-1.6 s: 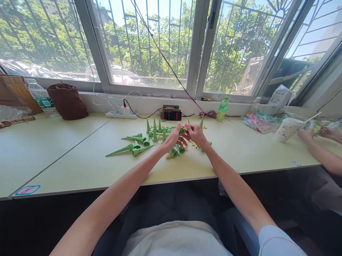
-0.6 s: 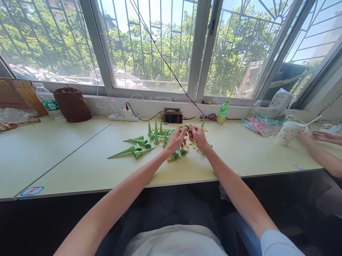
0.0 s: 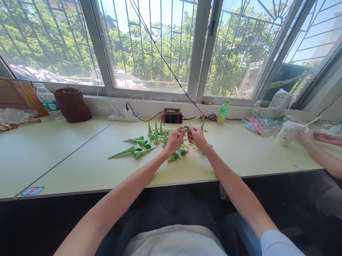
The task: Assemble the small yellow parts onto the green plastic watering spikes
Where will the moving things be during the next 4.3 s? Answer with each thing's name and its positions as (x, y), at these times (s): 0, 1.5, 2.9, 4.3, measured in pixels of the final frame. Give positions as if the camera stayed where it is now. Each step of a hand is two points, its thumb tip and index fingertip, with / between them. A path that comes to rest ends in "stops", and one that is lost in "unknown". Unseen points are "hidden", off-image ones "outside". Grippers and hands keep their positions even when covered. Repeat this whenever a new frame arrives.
left hand: (187, 129)/(187, 128) (190, 133)/(189, 130) (189, 131)/(188, 132) (190, 134)/(183, 120)

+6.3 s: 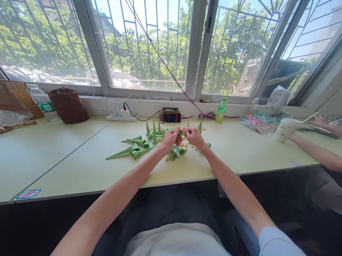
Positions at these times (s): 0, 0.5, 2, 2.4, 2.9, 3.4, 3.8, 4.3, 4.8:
green plastic watering spike: (181, 134) (181, 136) (179, 138) stops
left hand: (182, 125)/(182, 134) (180, 125)/(177, 137) (180, 126)/(175, 138) (180, 127)/(178, 138) (181, 127)/(179, 138) (181, 126)/(180, 139) (182, 126)/(181, 139) (181, 127)/(178, 139) (182, 126)/(176, 139)

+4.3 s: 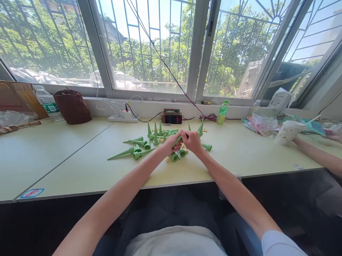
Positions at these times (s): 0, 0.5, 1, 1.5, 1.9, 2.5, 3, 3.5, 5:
green plastic watering spike: (177, 141) (177, 141) (178, 141) (180, 139) (183, 138) (185, 130) (193, 128) (188, 138) hidden
left hand: (183, 128)/(179, 140) (183, 128)/(178, 140) (184, 128)/(179, 140) (184, 127)/(183, 139) (187, 129)/(185, 137) (185, 135)/(185, 137) (185, 132)/(185, 133) (186, 136)/(185, 132) (181, 141)/(180, 140)
right hand: (181, 131)/(185, 140) (182, 130)/(183, 139) (181, 130)/(186, 140) (186, 126)/(188, 138) (187, 125)/(187, 133) (182, 129)/(184, 133) (189, 124)/(192, 130) (184, 128)/(192, 135) (187, 145)/(184, 144)

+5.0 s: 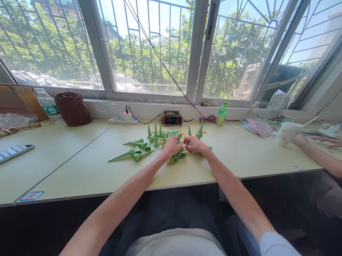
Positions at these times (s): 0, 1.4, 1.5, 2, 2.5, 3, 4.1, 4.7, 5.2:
right hand: (187, 146)/(185, 146) (184, 134)/(184, 135) (184, 134)/(184, 135) (184, 134)/(184, 138) (183, 135)/(184, 140) (184, 137)/(185, 142) (185, 136)/(185, 141) stops

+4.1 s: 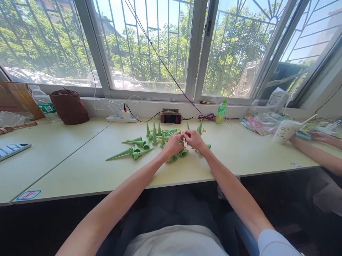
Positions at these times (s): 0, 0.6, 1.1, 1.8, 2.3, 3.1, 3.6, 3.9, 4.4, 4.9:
green plastic watering spike: (181, 141) (180, 141) (179, 137) (176, 135) (177, 135) (176, 135) (177, 135) (179, 137) stops
left hand: (182, 143)/(184, 142) (182, 143)/(183, 139) (181, 137)/(182, 134) (178, 135)/(179, 132) (178, 135)/(179, 132) (178, 135)/(178, 132) (179, 137)/(179, 134) (181, 139)/(181, 137) (181, 139)/(182, 137) (182, 141)/(183, 139)

